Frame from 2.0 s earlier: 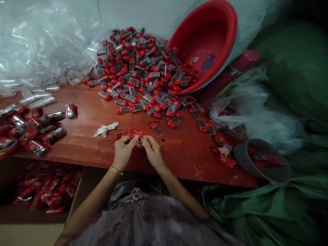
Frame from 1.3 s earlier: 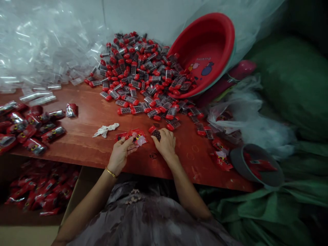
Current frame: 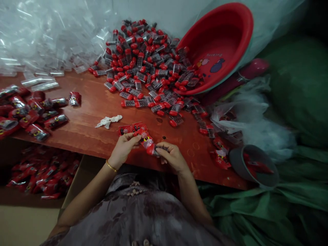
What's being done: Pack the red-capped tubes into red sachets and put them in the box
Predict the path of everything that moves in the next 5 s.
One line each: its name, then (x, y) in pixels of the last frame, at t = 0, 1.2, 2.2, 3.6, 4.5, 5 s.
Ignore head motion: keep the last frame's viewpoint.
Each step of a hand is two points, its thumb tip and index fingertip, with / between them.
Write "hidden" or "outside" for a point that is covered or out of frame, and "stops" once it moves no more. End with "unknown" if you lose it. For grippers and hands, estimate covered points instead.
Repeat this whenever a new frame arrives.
red-capped tube: (156, 150) (150, 142) (149, 138) (60, 134) stops
red printed sachet: (147, 142) (146, 139) (145, 136) (59, 134) stops
red-capped tube: (176, 121) (176, 121) (176, 121) (169, 137) (174, 135) (172, 136)
left hand: (144, 136)/(142, 136) (146, 137)/(146, 139) (148, 137)/(145, 143) (143, 134)/(144, 131) (150, 132)/(147, 133) (150, 129)/(146, 132)
right hand: (155, 149)/(154, 149) (151, 142)/(148, 143) (149, 143)/(150, 145) (165, 139)/(169, 133) (152, 134)/(148, 139) (174, 141)/(171, 127)

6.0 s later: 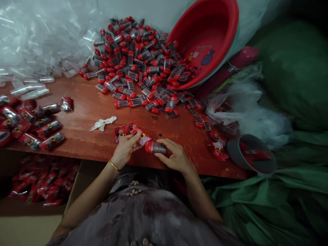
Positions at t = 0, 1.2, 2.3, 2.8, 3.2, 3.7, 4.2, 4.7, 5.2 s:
red-capped tube: (156, 148) (154, 143) (147, 140) (149, 139) (152, 136) (153, 137) (156, 133) (152, 139) (142, 142)
red printed sachet: (140, 137) (142, 132) (140, 130) (143, 130) (146, 127) (145, 126) (151, 126) (144, 132) (138, 133)
left hand: (142, 132)/(141, 137) (147, 139)/(147, 139) (142, 135)/(147, 138) (143, 133)/(146, 137) (145, 134)/(147, 133) (154, 132)/(156, 133) (155, 134)/(155, 140) (155, 134)/(156, 136) (148, 134)/(148, 138)
right hand: (156, 153)/(155, 142) (151, 146)/(154, 138) (145, 143)/(147, 137) (147, 143)/(150, 136) (148, 141)/(153, 132) (154, 142)/(151, 138) (157, 140)/(154, 141) (151, 143)/(149, 142) (146, 147)/(147, 146)

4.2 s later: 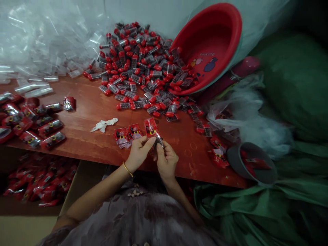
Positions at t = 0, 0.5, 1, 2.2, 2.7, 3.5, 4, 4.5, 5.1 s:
red-capped tube: (157, 137) (153, 143) (145, 145) (154, 146) (152, 147) (34, 135) hidden hidden hidden
red printed sachet: (153, 129) (145, 135) (139, 136) (153, 146) (151, 146) (33, 133) hidden hidden hidden
left hand: (156, 138)/(156, 144) (156, 138)/(157, 139) (149, 138)/(149, 141) (151, 149)/(153, 142) (150, 149)/(151, 144) (50, 136)/(43, 140) (108, 130)/(106, 119) (111, 127)/(112, 120) (104, 125)/(104, 120)
right hand: (158, 144)/(155, 144) (152, 147)/(149, 145) (147, 150)/(147, 149) (157, 147)/(155, 148) (155, 148)/(153, 147) (149, 132)/(148, 128) (98, 97)/(99, 87) (131, 105)/(126, 98) (144, 123)/(140, 116)

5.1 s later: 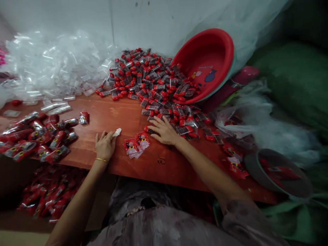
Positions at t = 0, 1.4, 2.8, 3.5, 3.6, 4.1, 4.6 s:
red-capped tube: (149, 129) (168, 137) (169, 158) (170, 164) (170, 164) (166, 158) (166, 156)
red printed sachet: (143, 141) (144, 141) (148, 147) (154, 152) (155, 153) (153, 148) (152, 148)
right hand: (152, 133)/(148, 127) (148, 142)/(145, 148) (164, 161)/(165, 159) (164, 166)/(165, 164) (165, 165)/(165, 163) (163, 160)/(162, 159) (162, 157)/(161, 157)

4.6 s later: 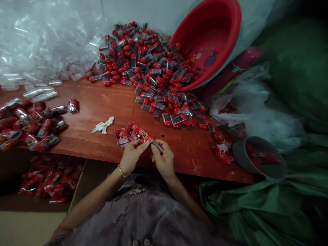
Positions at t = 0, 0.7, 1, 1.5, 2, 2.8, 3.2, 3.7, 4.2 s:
red-capped tube: (155, 144) (147, 140) (148, 138) (141, 138) (48, 124) hidden hidden hidden hidden
red printed sachet: (143, 136) (138, 133) (141, 129) (134, 133) (47, 125) hidden hidden hidden hidden
red-capped tube: (167, 119) (167, 119) (167, 119) (167, 119) (164, 122) (159, 129) (162, 131) (162, 131) (157, 138)
red printed sachet: hidden hidden hidden hidden (134, 133) (134, 133) (139, 126) (137, 131) (139, 134)
left hand: (151, 142)/(150, 143) (147, 136)/(148, 140) (145, 136)/(147, 142) (141, 135)/(144, 137) (44, 124)/(62, 121) (134, 130)/(136, 128) (139, 132)/(137, 124) (140, 132)/(137, 133) (138, 130)/(135, 136)
right hand: (153, 145)/(153, 144) (149, 146)/(147, 148) (150, 145)/(147, 148) (140, 143)/(141, 147) (156, 123)/(161, 116) (155, 136)/(154, 130) (144, 130)/(143, 135) (149, 133)/(143, 134) (163, 141)/(158, 132)

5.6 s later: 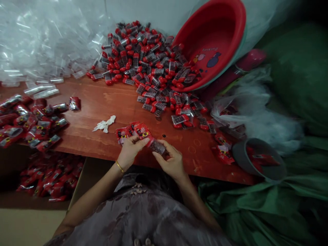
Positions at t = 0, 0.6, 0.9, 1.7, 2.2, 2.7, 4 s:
red-capped tube: (156, 146) (151, 142) (151, 139) (69, 121) hidden hidden hidden
red printed sachet: (144, 134) (143, 132) (143, 132) (64, 121) hidden hidden hidden
red-capped tube: (179, 119) (179, 119) (179, 119) (178, 118) (164, 131) (164, 133) (166, 130)
left hand: (150, 139)/(148, 137) (151, 135)/(151, 135) (149, 136)/(151, 139) (71, 119)/(82, 120) (118, 126)/(116, 119) (104, 126)/(105, 123) (141, 130)/(140, 130)
right hand: (154, 152)/(155, 141) (147, 147)/(149, 138) (150, 144)/(149, 140) (166, 120)/(173, 116) (164, 136)/(161, 130) (163, 134)/(163, 129) (142, 132)/(143, 139)

